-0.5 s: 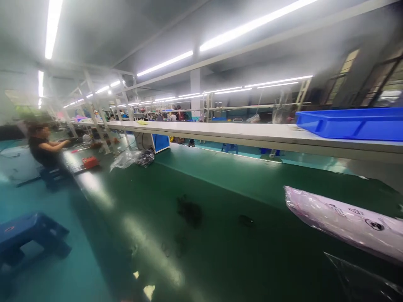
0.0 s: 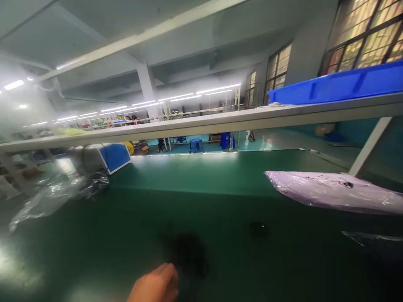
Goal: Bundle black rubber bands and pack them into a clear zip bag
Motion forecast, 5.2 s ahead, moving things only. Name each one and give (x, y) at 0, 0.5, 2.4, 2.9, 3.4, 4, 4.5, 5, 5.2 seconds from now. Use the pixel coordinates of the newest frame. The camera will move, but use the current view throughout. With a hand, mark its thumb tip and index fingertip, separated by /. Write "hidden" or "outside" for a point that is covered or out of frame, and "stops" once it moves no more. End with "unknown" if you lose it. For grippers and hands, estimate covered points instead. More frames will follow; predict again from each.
small bunch of black rubber bands: hidden hidden hidden hidden hidden hidden (167, 273) (167, 277) outside
left hand: (171, 294)/(173, 291) outside unknown

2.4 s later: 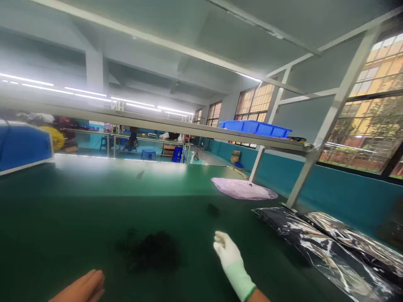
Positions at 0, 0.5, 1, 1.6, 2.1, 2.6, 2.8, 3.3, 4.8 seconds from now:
small bunch of black rubber bands: hidden hidden hidden hidden (145, 268) (149, 269) (151, 299) (140, 275) (152, 261)
right hand: (215, 243)/(214, 233) (173, 257)/(170, 250) outside (159, 266)/(157, 263) (149, 270)/(145, 274) (155, 282)/(156, 287) (164, 294)/outside (144, 274)/(143, 269) (153, 267)/(155, 271)

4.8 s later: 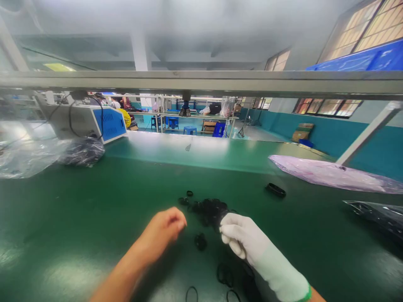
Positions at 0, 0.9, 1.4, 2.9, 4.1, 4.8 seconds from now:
small bunch of black rubber bands: (220, 226) (212, 235) (206, 238) (202, 232) (208, 239) (203, 236)
left hand: (185, 229)/(186, 232) (182, 220)/(184, 221) (204, 240)/(203, 235) (200, 231)/(197, 229) (203, 239)/(201, 240) (199, 230)/(196, 234)
right hand: (222, 232)/(224, 236) (215, 241)/(215, 239) (211, 247)/(207, 238) (207, 229)/(205, 232) (207, 245)/(208, 246) (207, 241)/(205, 237)

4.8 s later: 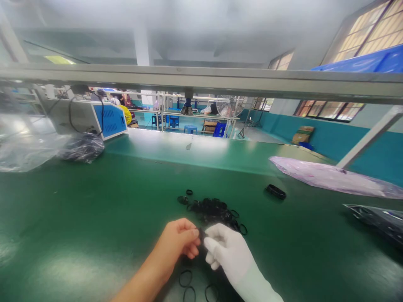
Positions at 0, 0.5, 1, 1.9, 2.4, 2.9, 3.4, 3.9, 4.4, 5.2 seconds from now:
small bunch of black rubber bands: (202, 235) (203, 235) (210, 229) (207, 234) (206, 234) (203, 238) (206, 237) (213, 235) (209, 241) (206, 238)
black rubber band: hidden (201, 236) (186, 227) (182, 218) (203, 235) hidden hidden hidden hidden hidden
left hand: (199, 229)/(195, 233) (202, 231)/(198, 235) (184, 224)/(184, 223) (186, 216)/(183, 222) (198, 234)/(201, 240) (197, 237)/(199, 245) (199, 239)/(200, 244) (176, 227)/(177, 231) (191, 229)/(191, 232) (183, 229)/(181, 234)
right hand: (206, 240)/(204, 236) (204, 242)/(203, 241) (209, 230)/(210, 236) (204, 237)/(206, 245) (211, 228)/(206, 239) (205, 239)/(205, 246) (207, 232)/(209, 243) (217, 241)/(220, 246) (212, 242)/(226, 252) (215, 237)/(215, 248)

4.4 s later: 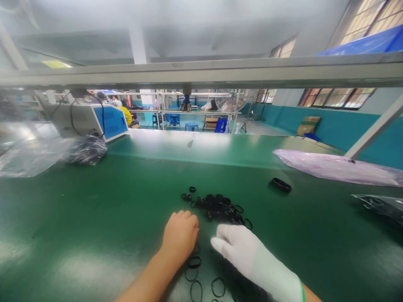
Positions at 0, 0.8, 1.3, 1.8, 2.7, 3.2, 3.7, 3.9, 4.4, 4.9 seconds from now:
small bunch of black rubber bands: (213, 237) (210, 234) (222, 224) (218, 226) (212, 229) (224, 230) (229, 229) (220, 228) (215, 229) (219, 231)
left hand: (195, 226)/(195, 229) (187, 226)/(185, 231) (201, 261)/(208, 260) (211, 247)/(209, 250) (206, 226)/(203, 229) (191, 236)/(189, 239) (206, 229)/(208, 231) (209, 228)/(208, 228) (212, 227)/(210, 230) (200, 213)/(197, 220)
right hand: (217, 237)/(231, 247) (219, 233)/(220, 243) (227, 227)/(230, 237) (237, 254)/(232, 260) (223, 232)/(222, 236) (231, 236)/(227, 238) (237, 231)/(240, 241) (226, 228)/(226, 233) (222, 232)/(217, 230) (223, 232)/(220, 234)

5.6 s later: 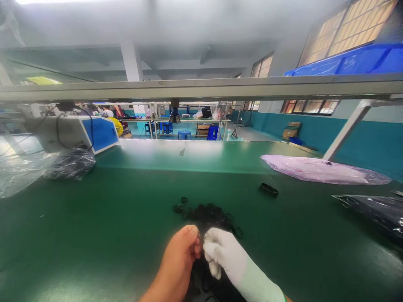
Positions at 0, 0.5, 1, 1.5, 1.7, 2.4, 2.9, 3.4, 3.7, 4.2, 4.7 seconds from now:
small bunch of black rubber bands: (203, 240) (221, 228) (218, 244) (215, 239) (214, 238) (212, 232) (206, 233) (205, 232) (217, 225) (208, 234) (214, 232)
black rubber band: hidden hidden hidden hidden hidden (187, 210) (204, 234) (202, 233) (186, 217) (207, 235) hidden
left hand: (195, 230)/(197, 240) (188, 230)/(186, 233) (192, 239)/(193, 239) (184, 235)/(187, 237) (183, 216)/(183, 214) (183, 211)/(183, 212) (205, 236)/(201, 236) (204, 232)/(200, 235) (189, 221)/(186, 223) (207, 238)/(207, 237) (199, 247)/(198, 248)
right hand: (208, 248)/(207, 250) (226, 240)/(227, 241) (225, 249)/(233, 255) (223, 243)/(226, 249) (222, 243)/(226, 249) (219, 238)/(223, 245) (211, 232)/(208, 227) (210, 236)/(205, 225) (219, 223)/(217, 222) (211, 235)/(208, 232) (217, 230)/(215, 229)

